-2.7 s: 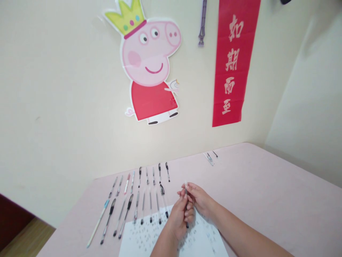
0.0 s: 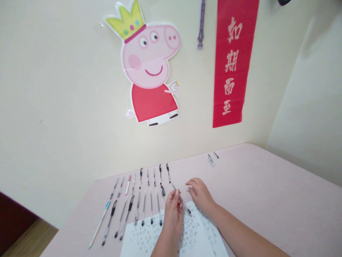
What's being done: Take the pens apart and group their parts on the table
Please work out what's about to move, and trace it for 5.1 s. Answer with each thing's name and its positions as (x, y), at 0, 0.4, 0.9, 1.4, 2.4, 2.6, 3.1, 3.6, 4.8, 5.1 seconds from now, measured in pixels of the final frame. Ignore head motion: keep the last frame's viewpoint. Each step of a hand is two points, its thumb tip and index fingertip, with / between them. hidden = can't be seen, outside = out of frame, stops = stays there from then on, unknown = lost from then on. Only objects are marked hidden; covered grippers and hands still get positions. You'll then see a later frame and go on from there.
clear gel pen: (181, 199) (179, 193) (178, 192) stops
right hand: (190, 189)/(185, 186) (192, 181)/(192, 191) (188, 185)/(192, 195) (187, 187)/(192, 194) (186, 188)/(191, 195) (186, 190)/(189, 193) (186, 189)/(190, 195) (187, 187)/(192, 196) (187, 191)/(187, 190) (187, 188)/(189, 194)

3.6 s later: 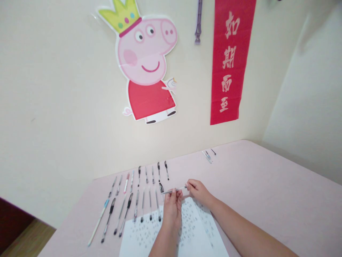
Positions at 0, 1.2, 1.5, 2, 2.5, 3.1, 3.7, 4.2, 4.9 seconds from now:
clear gel pen: (175, 190) (174, 190) (174, 190) (174, 191) (173, 191) (173, 191) (173, 190) (170, 191) (168, 191)
thin black ink refill: hidden hidden hidden hidden hidden hidden hidden (172, 189) (188, 179)
left hand: (175, 190)/(175, 191) (174, 190)/(174, 192) (175, 190)/(175, 191) (174, 190)/(174, 192) (173, 190)/(173, 192) (173, 190)/(174, 192) (175, 188)/(174, 189) (169, 189)/(171, 193) (167, 188)/(169, 191)
right hand: (185, 183)/(190, 192) (185, 187)/(185, 186) (186, 185)/(188, 190) (186, 186)/(186, 189) (185, 188)/(183, 186) (187, 187)/(185, 186) (184, 193)/(182, 189) (184, 188)/(184, 190) (200, 177)/(199, 178)

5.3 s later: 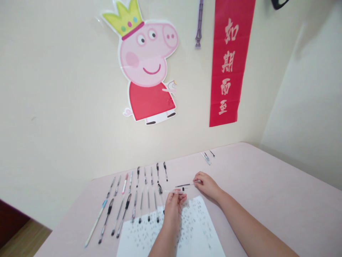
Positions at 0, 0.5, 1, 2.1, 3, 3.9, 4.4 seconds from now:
clear gel pen: (174, 191) (182, 192) (186, 192) (186, 190) hidden hidden hidden
thin black ink refill: (184, 185) (183, 184) (183, 184) (181, 185) (197, 160) (200, 157) hidden
left hand: (178, 189)/(180, 192) (179, 190)/(179, 188) (189, 197)/(181, 202) (188, 194)/(180, 204) (188, 194)/(180, 204) (187, 193)/(180, 203) (189, 195)/(182, 201)
right hand: (196, 184)/(193, 183) (186, 190)/(184, 192) (195, 191)/(193, 189) (189, 193)/(179, 190) (196, 167)/(192, 160) (198, 162)/(197, 158) (197, 165)/(193, 159)

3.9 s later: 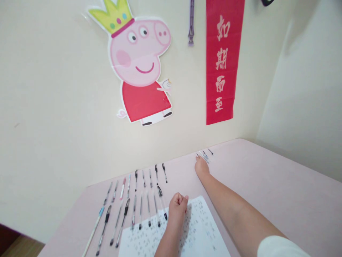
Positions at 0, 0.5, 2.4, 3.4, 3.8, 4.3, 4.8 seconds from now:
gel pen with black grip: (162, 203) (162, 203) (180, 192) (178, 206) (181, 208) (182, 208) (184, 209)
left hand: (188, 194)/(181, 205) (190, 196)/(183, 203) (170, 193)/(171, 193) (174, 191)/(176, 191) (181, 191)/(183, 194) (182, 191)/(184, 200) (185, 192)/(187, 200)
right hand: (197, 161)/(196, 157) (196, 164)/(192, 159) (181, 193)/(179, 188) (183, 197)/(184, 200) (183, 193)/(181, 190) (183, 192)/(179, 192) (184, 191)/(181, 194)

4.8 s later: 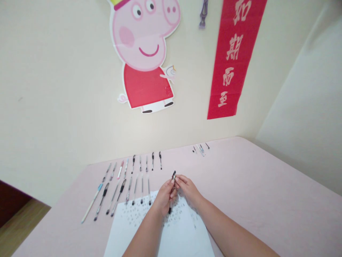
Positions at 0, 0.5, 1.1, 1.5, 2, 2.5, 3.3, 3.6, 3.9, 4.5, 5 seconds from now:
left hand: (176, 179)/(177, 186) (181, 184)/(182, 185) (180, 184)/(179, 186) (177, 181)/(177, 183) (181, 183)/(180, 186) stops
right hand: (175, 178)/(172, 181) (178, 175)/(177, 178) (183, 176)/(179, 173) (183, 176)/(179, 174) (178, 178)/(178, 181) (180, 177)/(178, 179) (179, 178)/(180, 179) (180, 176)/(178, 177) (179, 177)/(180, 180) (179, 177)/(180, 180) (181, 175)/(179, 176)

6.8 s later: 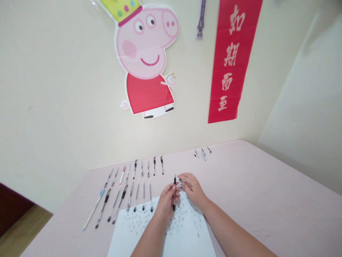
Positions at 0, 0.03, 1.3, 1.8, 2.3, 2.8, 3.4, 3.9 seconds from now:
gel pen with black grip: (174, 194) (175, 194) (176, 193) (178, 192) (179, 194) (182, 192) (182, 188) (179, 183)
thin pen refill: hidden hidden (200, 175) (188, 176) (182, 180) (182, 180) (182, 180) hidden
left hand: (178, 186)/(179, 185) (179, 186)/(179, 185) (181, 189)/(181, 190) (178, 191)/(179, 183) (176, 193)/(177, 185) (178, 197)/(177, 184) stops
right hand: (184, 183)/(177, 178) (184, 184)/(176, 178) (199, 170)/(203, 161) (189, 178)/(184, 175) (188, 181)/(181, 178) (181, 187)/(178, 178) (184, 188)/(178, 179) (183, 189)/(174, 180)

